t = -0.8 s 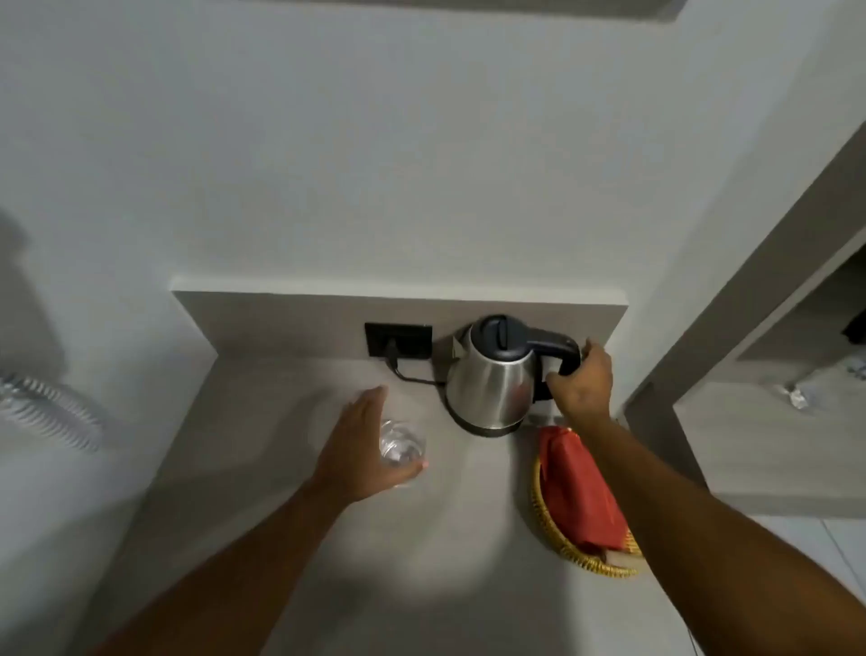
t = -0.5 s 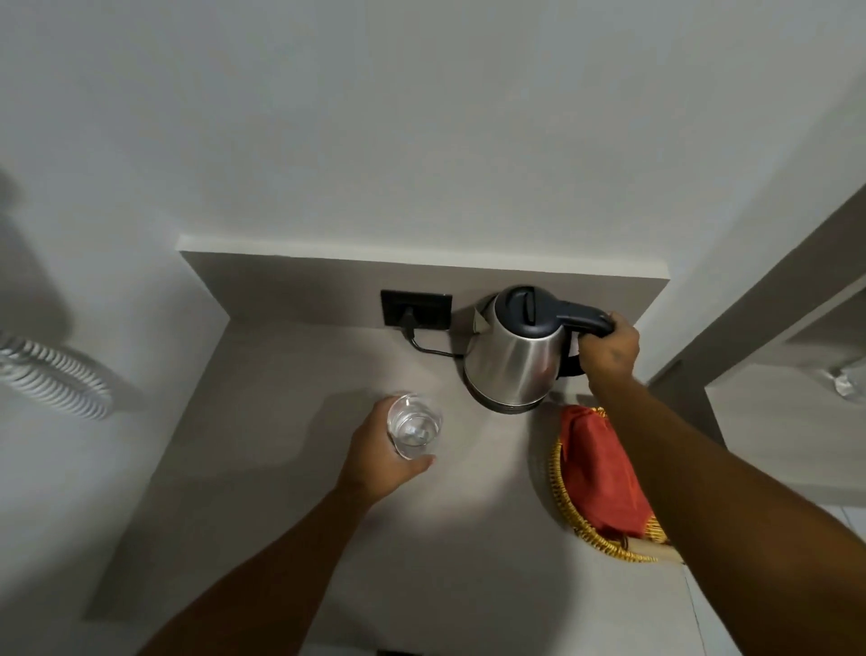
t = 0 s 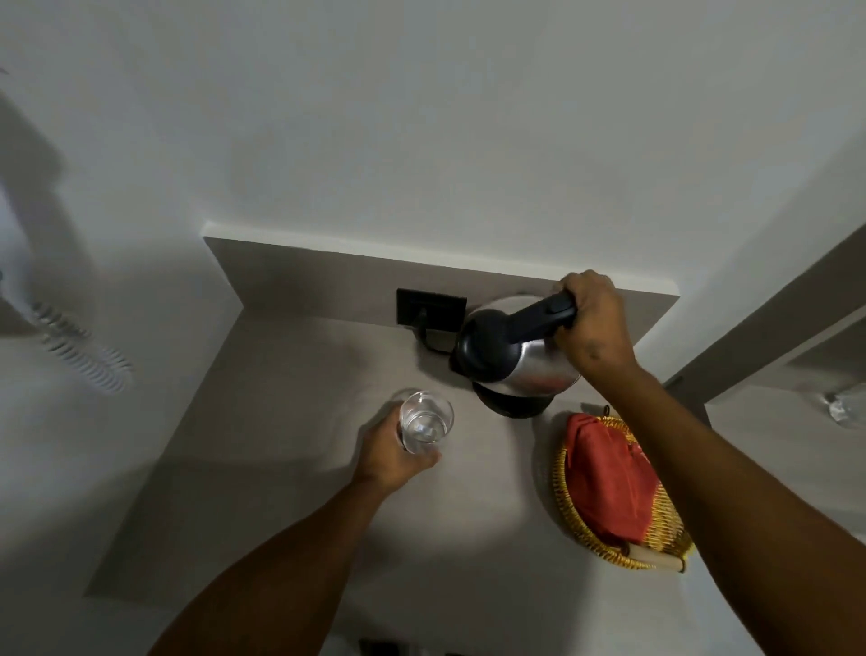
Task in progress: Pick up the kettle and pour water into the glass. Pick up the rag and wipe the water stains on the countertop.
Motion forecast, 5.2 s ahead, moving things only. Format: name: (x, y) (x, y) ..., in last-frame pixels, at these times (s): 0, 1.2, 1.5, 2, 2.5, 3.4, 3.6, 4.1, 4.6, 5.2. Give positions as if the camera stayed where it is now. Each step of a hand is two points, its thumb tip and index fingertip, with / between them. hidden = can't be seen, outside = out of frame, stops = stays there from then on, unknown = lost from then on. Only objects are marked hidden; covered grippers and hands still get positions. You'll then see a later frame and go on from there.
stainless steel electric kettle: (517, 348) (486, 346) (485, 348) (484, 350) (518, 359) (530, 354) stops
clear drinking glass: (425, 422) (425, 425) (425, 423) (425, 424) (426, 424) (424, 423) (424, 423) (424, 423) (426, 423) (371, 387)
red cloth rag: (609, 479) (609, 479) (609, 479) (609, 479) (609, 479) (609, 479) (609, 479) (596, 443) (487, 455) (425, 420)
left hand: (442, 460)/(422, 404) (438, 465)/(420, 420) (437, 464)/(419, 421) (436, 464)/(421, 416) (440, 467)/(425, 406) (436, 468)/(431, 412) (430, 462)/(418, 406) (425, 459)/(397, 401) (444, 465)/(427, 402) (394, 415)/(377, 373)
right hand: (557, 322)/(557, 308) (457, 328)/(452, 313) (458, 326)/(453, 315) (469, 324)/(468, 314) (574, 347)/(572, 329) (592, 360)/(614, 339) (598, 423)/(636, 406) (576, 466)/(604, 433) (463, 467)/(488, 426) (399, 432)/(407, 403)

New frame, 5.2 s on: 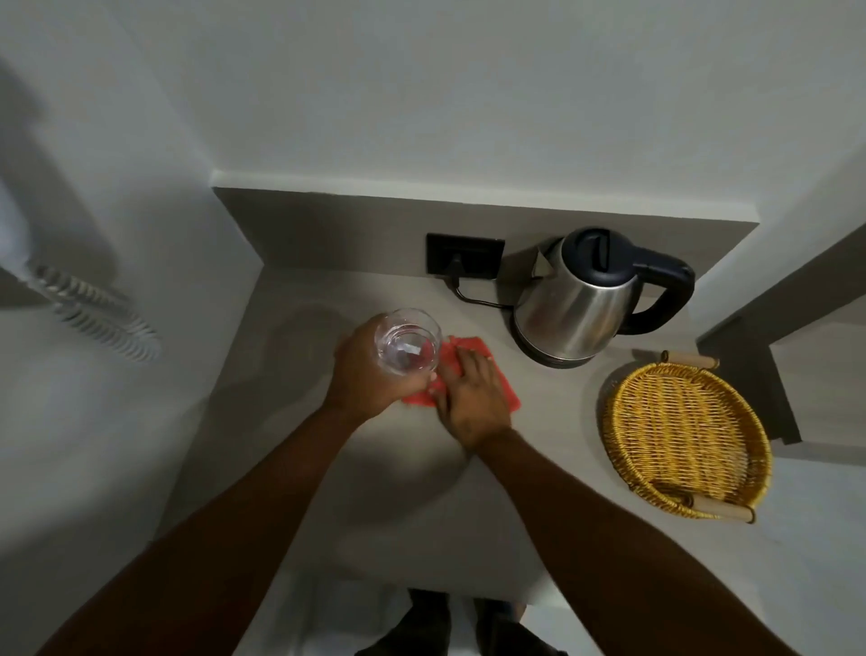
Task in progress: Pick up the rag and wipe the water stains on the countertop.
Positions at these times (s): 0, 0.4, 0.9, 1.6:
clear drinking glass: (407, 344) (403, 353) (445, 382) (460, 378)
red cloth rag: (464, 375) (449, 460) (527, 393) (537, 377)
left hand: (435, 373)/(413, 328) (430, 386)/(408, 336) (468, 420)/(454, 362) (480, 415)/(464, 359)
right hand: (437, 388)/(443, 357) (427, 496)/(421, 457) (505, 401)/(520, 372) (535, 395)/(547, 361)

